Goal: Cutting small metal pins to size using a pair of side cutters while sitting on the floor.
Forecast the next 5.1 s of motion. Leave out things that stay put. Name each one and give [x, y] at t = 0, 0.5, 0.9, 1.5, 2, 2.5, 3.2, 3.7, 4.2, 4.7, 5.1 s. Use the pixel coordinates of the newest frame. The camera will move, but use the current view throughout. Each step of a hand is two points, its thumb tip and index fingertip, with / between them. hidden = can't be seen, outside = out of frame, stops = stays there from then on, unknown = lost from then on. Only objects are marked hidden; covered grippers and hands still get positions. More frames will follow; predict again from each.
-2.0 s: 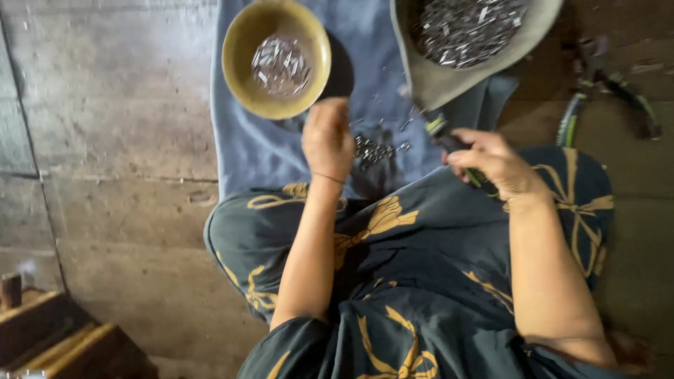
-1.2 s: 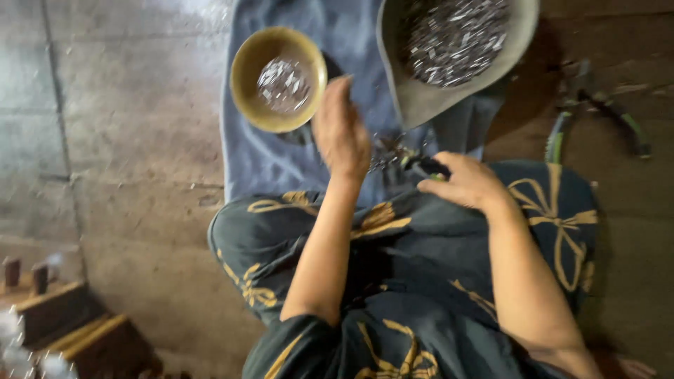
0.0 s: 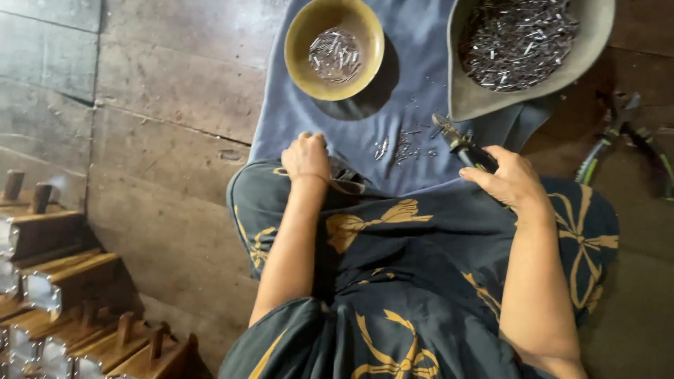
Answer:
black and green side cutters: [467, 149] [460, 157] [463, 157] [457, 149] [416, 188] [399, 220] [392, 220] [386, 216] [437, 204] [380, 242] [458, 183]
blue cloth: [405, 84] [405, 84] [405, 84] [405, 84] [407, 106] [407, 109] [404, 95] [406, 92] [403, 89] [396, 102] [401, 88]
left hand: [324, 152]/[322, 149] [327, 159]/[329, 154] [352, 158]/[345, 155] [355, 193]/[356, 182] [331, 193]/[322, 181] [307, 168]/[287, 150] [293, 108]/[287, 115] [278, 88]/[283, 98] [253, 99]/[227, 70] [314, 173]/[316, 166] [356, 186]/[350, 179]
right hand: [459, 173]/[477, 154] [455, 176]/[481, 153] [459, 177]/[475, 169] [450, 173]/[475, 153] [411, 210]/[439, 188] [413, 235]/[409, 216] [406, 241]/[406, 203] [399, 235]/[399, 191] [434, 236]/[434, 203] [400, 269]/[384, 230] [440, 203]/[440, 186]

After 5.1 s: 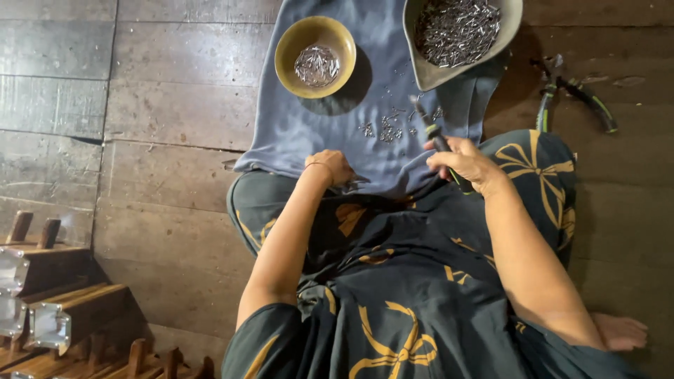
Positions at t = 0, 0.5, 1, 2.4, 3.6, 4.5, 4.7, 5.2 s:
black and green side cutters: [439, 141] [412, 161] [422, 147] [425, 145] [429, 145] [418, 141] stops
handful of metal pins: hidden hidden hidden hidden [458, 20] [429, 12] [372, 54] [326, 120]
left hand: [353, 172]/[347, 170] [440, 59]/[444, 46] [466, 58]/[461, 31] [463, 58]/[456, 39] [461, 50]/[470, 46] [440, 33]/[434, 26] [379, 77]/[376, 70] [334, 130]/[332, 122]
right hand: [428, 160]/[425, 150] [409, 178]/[419, 164] [417, 161]/[427, 141] [418, 158]/[426, 139] [424, 157]/[426, 146] [421, 161]/[427, 139] [423, 161]/[427, 141] [418, 166]/[425, 141]

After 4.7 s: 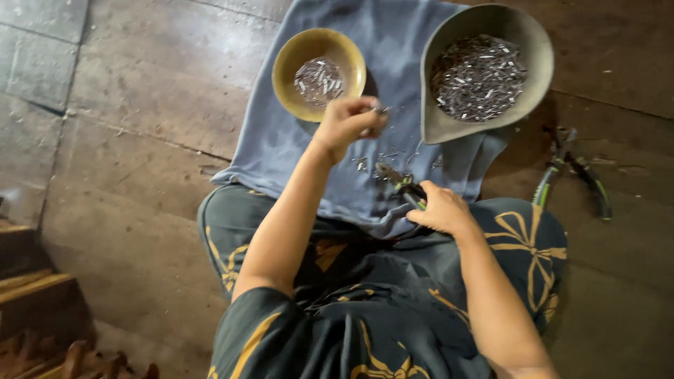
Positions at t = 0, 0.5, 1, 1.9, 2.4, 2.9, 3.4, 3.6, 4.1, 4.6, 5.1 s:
black and green side cutters: [408, 189] [406, 192] [407, 192] [390, 183] [386, 185] [391, 190] [392, 188] [390, 187] [385, 187] [393, 185] [382, 187]
handful of metal pins: [379, 111] [321, 153] [315, 154] stops
small metal pin: hidden hidden hidden hidden hidden [347, 155] [357, 155] [353, 144] [363, 151] [373, 151] [376, 151]
left hand: [383, 120]/[381, 110] [325, 155]/[323, 145] [308, 160]/[312, 150] [327, 156]/[328, 153] [315, 157]/[312, 145] [347, 156]/[331, 132] [357, 151]/[343, 136] [359, 151]/[353, 133] [362, 151]/[333, 120] [376, 159]/[364, 133] [373, 152]/[370, 150]
right hand: [411, 215]/[419, 189] [405, 218]/[417, 189] [401, 218]/[413, 191] [381, 200]/[385, 197] [377, 203]/[383, 198] [399, 199]/[384, 187] [399, 194]/[390, 181] [394, 193]/[390, 181] [388, 197]/[389, 182] [400, 181]/[380, 185] [407, 173]/[364, 181]

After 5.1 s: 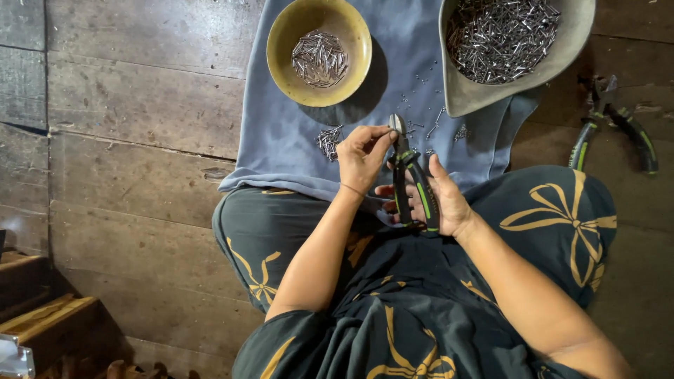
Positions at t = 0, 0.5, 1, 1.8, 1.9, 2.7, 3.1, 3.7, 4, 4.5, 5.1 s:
black and green side cutters: [408, 171] [411, 176] [410, 179] [430, 150] [428, 150] [413, 166] [415, 164] [409, 163] [409, 162] [409, 164] [408, 170]
small metal pin: hidden hidden hidden hidden hidden [382, 126] [385, 126] [392, 125] [392, 124] [395, 127] [399, 130]
left hand: [393, 133]/[389, 131] [398, 134]/[398, 135] [400, 139]/[400, 140] [349, 141]/[352, 140] [354, 139]/[356, 141] [381, 131]/[381, 126] [385, 131]/[385, 127] [391, 125]/[391, 121] [390, 125]/[390, 122] [393, 126]/[392, 124] [396, 130]/[397, 131]
right hand: [437, 154]/[385, 166] [393, 187]/[393, 191] [392, 196]/[395, 202] [410, 170]/[418, 167] [412, 172]/[420, 168] [415, 174]/[414, 163] [417, 157]/[407, 169] [430, 147]/[392, 173] [415, 168]/[406, 181] [439, 147]/[386, 167] [393, 181]/[392, 191]

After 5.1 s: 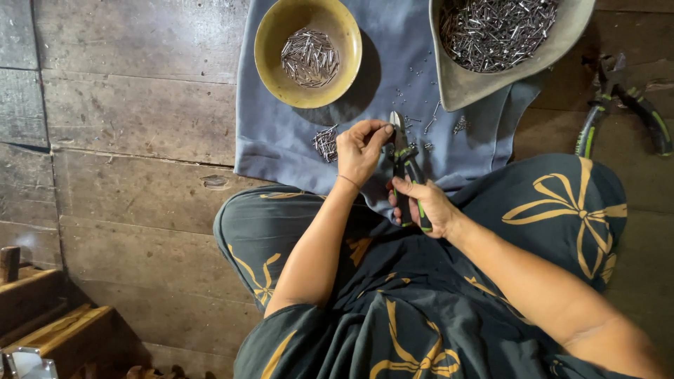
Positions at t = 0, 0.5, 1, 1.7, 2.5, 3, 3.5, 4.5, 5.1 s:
black and green side cutters: [405, 166] [404, 172] [406, 156] [408, 162] [407, 159] [405, 160] [406, 165] [422, 148] [417, 149]
left hand: [390, 127]/[390, 128] [396, 131]/[396, 133] [391, 123]/[392, 124] [387, 125]/[385, 120] [388, 121]/[385, 117] [389, 124]/[384, 120] [393, 128]/[390, 124] [327, 152]/[328, 146] [363, 127]/[361, 102]
right hand: [390, 178]/[390, 189] [393, 196]/[390, 193] [395, 178]/[402, 168] [414, 169]/[406, 159] [410, 170]/[399, 177] [437, 146]/[382, 166] [399, 173]/[389, 189] [406, 165]/[408, 173] [422, 159]/[409, 157]

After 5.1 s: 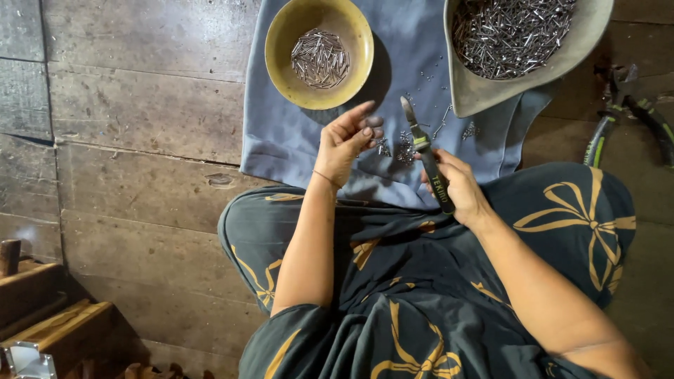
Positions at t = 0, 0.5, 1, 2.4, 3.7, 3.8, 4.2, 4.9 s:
black and green side cutters: [425, 153] [411, 164] [417, 161] [410, 175] [415, 165] stops
small metal pin: [371, 126] [377, 124] [387, 125] [399, 136] [388, 131] [388, 130] [395, 124] [400, 130]
left hand: [371, 129]/[371, 104] [380, 126]/[363, 94] [391, 135]/[378, 106] [399, 136]/[399, 139] [395, 133]/[393, 131] stops
right hand: [430, 164]/[417, 160] [418, 174]/[417, 159] [426, 157]/[406, 169] [395, 193]/[397, 198] [423, 180]/[424, 157] [419, 181]/[423, 158] [426, 162]/[409, 169] [402, 170]/[399, 193]

